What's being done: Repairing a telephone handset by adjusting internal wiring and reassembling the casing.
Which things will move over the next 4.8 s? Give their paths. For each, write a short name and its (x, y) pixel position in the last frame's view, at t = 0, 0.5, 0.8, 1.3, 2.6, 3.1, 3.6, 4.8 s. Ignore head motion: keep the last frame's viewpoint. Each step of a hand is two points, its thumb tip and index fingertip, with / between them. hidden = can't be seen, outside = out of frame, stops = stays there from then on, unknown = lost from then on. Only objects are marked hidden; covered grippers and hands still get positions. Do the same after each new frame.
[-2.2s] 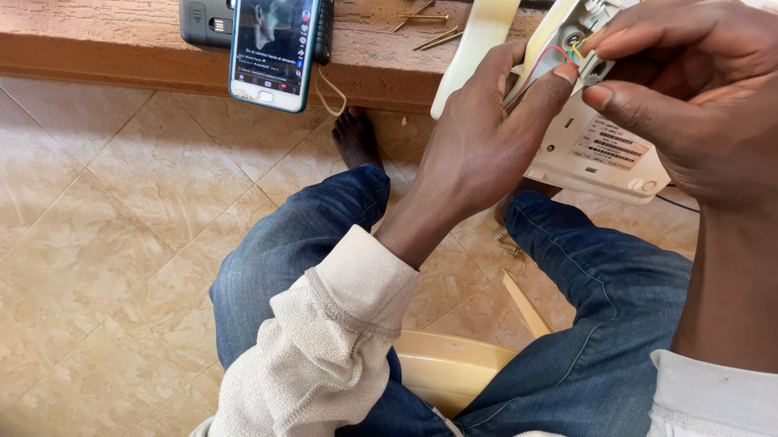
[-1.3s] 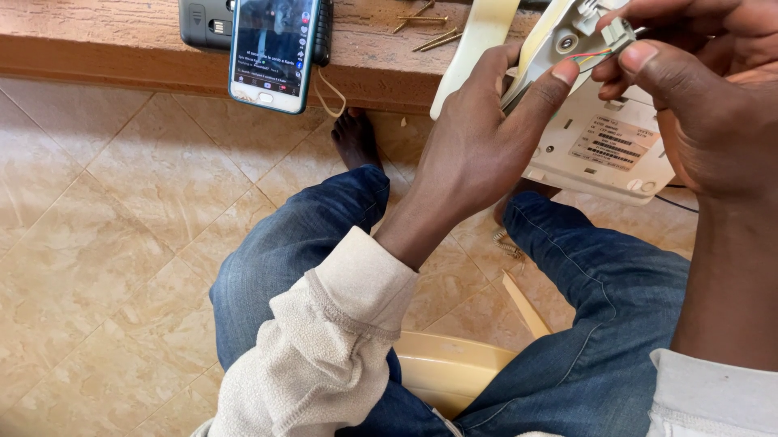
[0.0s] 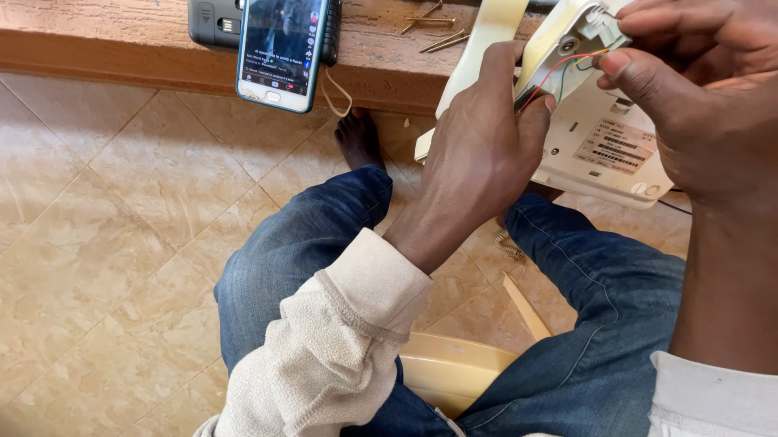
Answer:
left hand: (542, 103)/(524, 64) (543, 103)/(524, 69) (541, 95)/(531, 59) (546, 96)/(548, 68) (549, 104)/(534, 79) (549, 106)/(545, 67) (555, 114)/(555, 67) (583, 61)/(560, 69)

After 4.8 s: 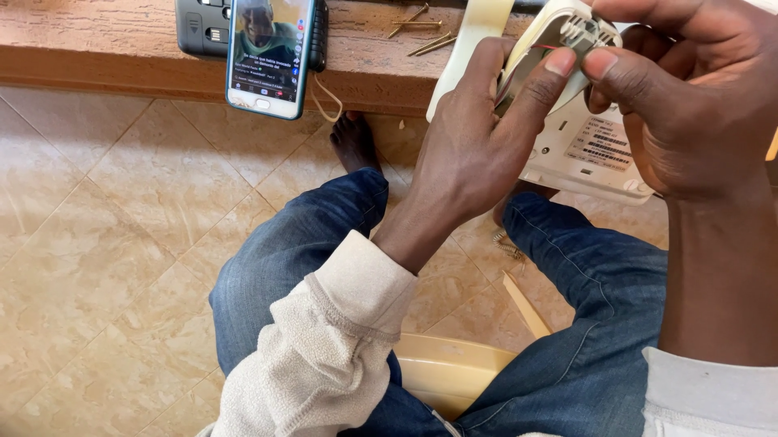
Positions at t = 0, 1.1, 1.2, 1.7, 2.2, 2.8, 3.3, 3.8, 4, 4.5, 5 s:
cream telephone handset shell with wiring: (518, 75) (511, 82) (511, 80) (521, 76) (520, 75) (511, 78) (499, 79) (505, 83) (503, 84) (499, 84) (514, 68)
small grey wired phone jack: (585, 40) (570, 37) (567, 36) (573, 30) (572, 30) (570, 33) (564, 37) (568, 41) (563, 44) (560, 46) (576, 41)
left hand: (558, 62)/(541, 70) (536, 79)/(522, 74) (534, 78)/(518, 70) (548, 87)/(522, 24) (548, 88)/(522, 23) (547, 71)/(530, 36) (546, 56)/(520, 73) (552, 62)/(524, 65) (551, 62)/(517, 71) (548, 64)/(515, 72) (557, 51)/(552, 46)
right hand: (591, 52)/(602, 11) (583, 49)/(591, 18) (581, 45)/(600, 12) (566, 35)/(592, 25) (565, 39)/(593, 24) (560, 39)/(590, 21) (584, 46)/(588, 29) (574, 45)/(590, 37) (574, 45)/(592, 36) (567, 46)/(589, 33) (567, 51)/(608, 25)

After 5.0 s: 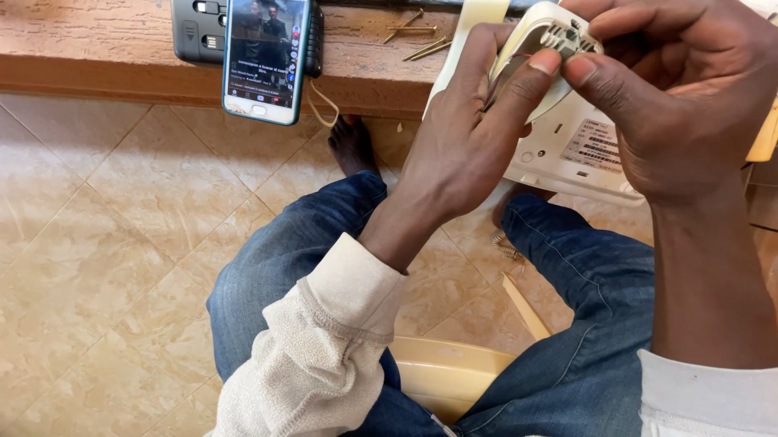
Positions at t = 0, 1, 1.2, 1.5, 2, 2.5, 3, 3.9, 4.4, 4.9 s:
cream telephone handset shell with wiring: (506, 73) (497, 74) (521, 103) (513, 100) (517, 123) (511, 138) (508, 152) (503, 147) (507, 144) (513, 136)
small grey wired phone jack: (566, 46) (547, 42) (552, 40) (566, 35) (594, 21) (595, 19) (572, 30) (556, 40) (561, 56) (551, 46)
left hand: (546, 58)/(542, 51) (533, 60)/(506, 61) (510, 26)/(515, 45) (490, 28)/(518, 23) (527, 34)/(523, 75) (521, 15)/(542, 30) (513, 19)/(562, 49) (518, 25)/(562, 38) (543, 51)/(554, 61) (540, 42)/(540, 72)
right hand: (558, 56)/(597, 30) (551, 44)/(569, 31) (551, 47)/(574, 29) (564, 36)/(583, 23) (597, 34)/(606, 11) (603, 37)/(603, 5) (574, 32)/(596, 16) (554, 46)/(576, 30) (535, 50)/(563, 37) (572, 68)/(574, 24)

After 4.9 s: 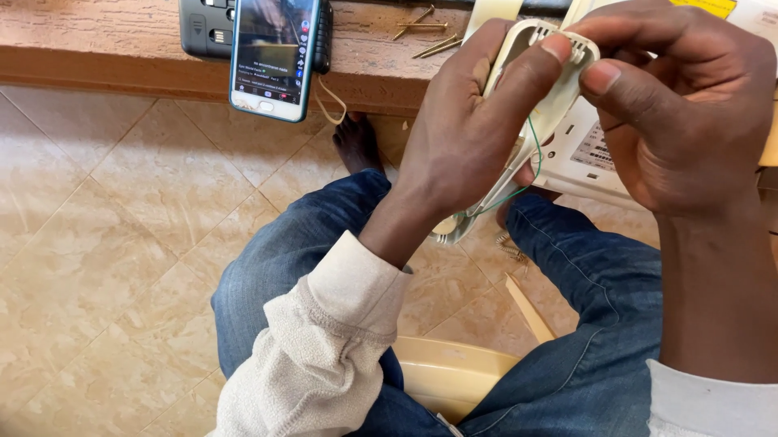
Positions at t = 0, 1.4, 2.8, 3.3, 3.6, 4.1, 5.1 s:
cream telephone handset shell with wiring: (525, 140) (532, 137) (522, 95) (507, 80) (511, 81) (507, 70) (490, 98)
small grey wired phone jack: (566, 49) (572, 50) hidden hidden hidden hidden (524, 81)
left hand: (559, 45)/(555, 75) (562, 46)/(554, 77) (553, 67)/(545, 71) (518, 56)/(527, 60) (509, 64)/(509, 88) (457, 52)/(523, 47) (464, 12)/(534, 68)
right hand: (586, 71)/(589, 26) (592, 76)/(597, 33) (565, 81)/(586, 44) (567, 66)/(580, 45) (574, 63)/(590, 44) (569, 51)/(567, 38) (522, 88)/(546, 85)

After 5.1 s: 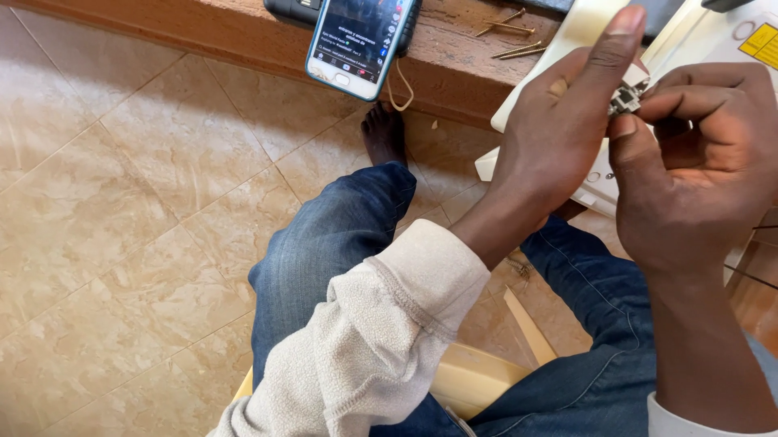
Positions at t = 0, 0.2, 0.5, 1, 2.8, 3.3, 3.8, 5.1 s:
cream telephone handset shell with wiring: (608, 109) (610, 110) (602, 115) (608, 104) (463, 193) (467, 207) (586, 143) (607, 166)
small grey wired phone jack: (625, 100) (621, 97) (617, 102) (614, 98) hidden hidden (642, 97) (665, 91)
left hand: (630, 19)/(647, 88) (619, 14)/(642, 87) (611, 14)/(639, 90) (615, 25)/(640, 89) (583, 106)/(610, 136) (630, 114)/(658, 108) (604, 129)/(577, 85) (561, 171)/(565, 186)
right hand: (621, 105)/(647, 107) (618, 103)/(641, 105) (615, 107)/(638, 107) (602, 108)/(625, 106) unknown

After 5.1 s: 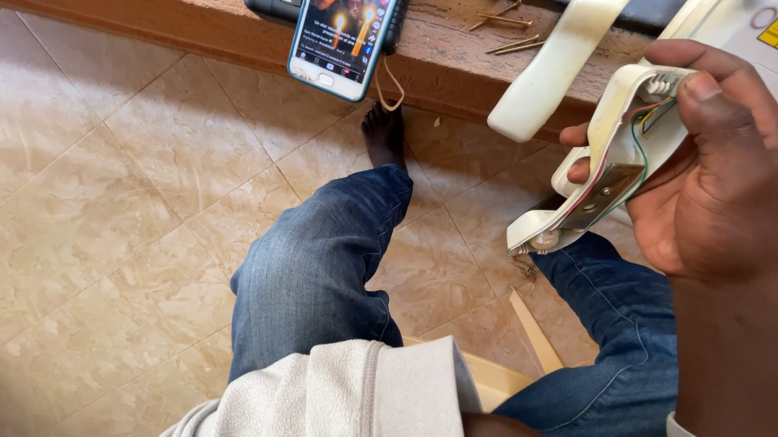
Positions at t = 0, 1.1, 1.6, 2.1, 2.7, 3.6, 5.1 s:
cream telephone handset shell with wiring: (604, 170) (595, 106) (595, 106) (607, 99) (641, 111) (638, 88) (630, 85)
small grey wired phone jack: (669, 87) hidden hidden hidden hidden (719, 77) (709, 80)
left hand: (554, 174)/(559, 191) (625, 85)/(632, 69) (630, 85)/(636, 70) (643, 77)/(658, 63) (645, 113)/(655, 32) (691, 98)/(731, 26) (697, 102)/(734, 3)
right hand: (687, 87)/(647, 61) (662, 87)/(638, 80) (661, 92)/(631, 83) (678, 90)/(642, 73) (669, 154)/(676, 101) (742, 130)/(742, 46) (752, 110)/(737, 39)

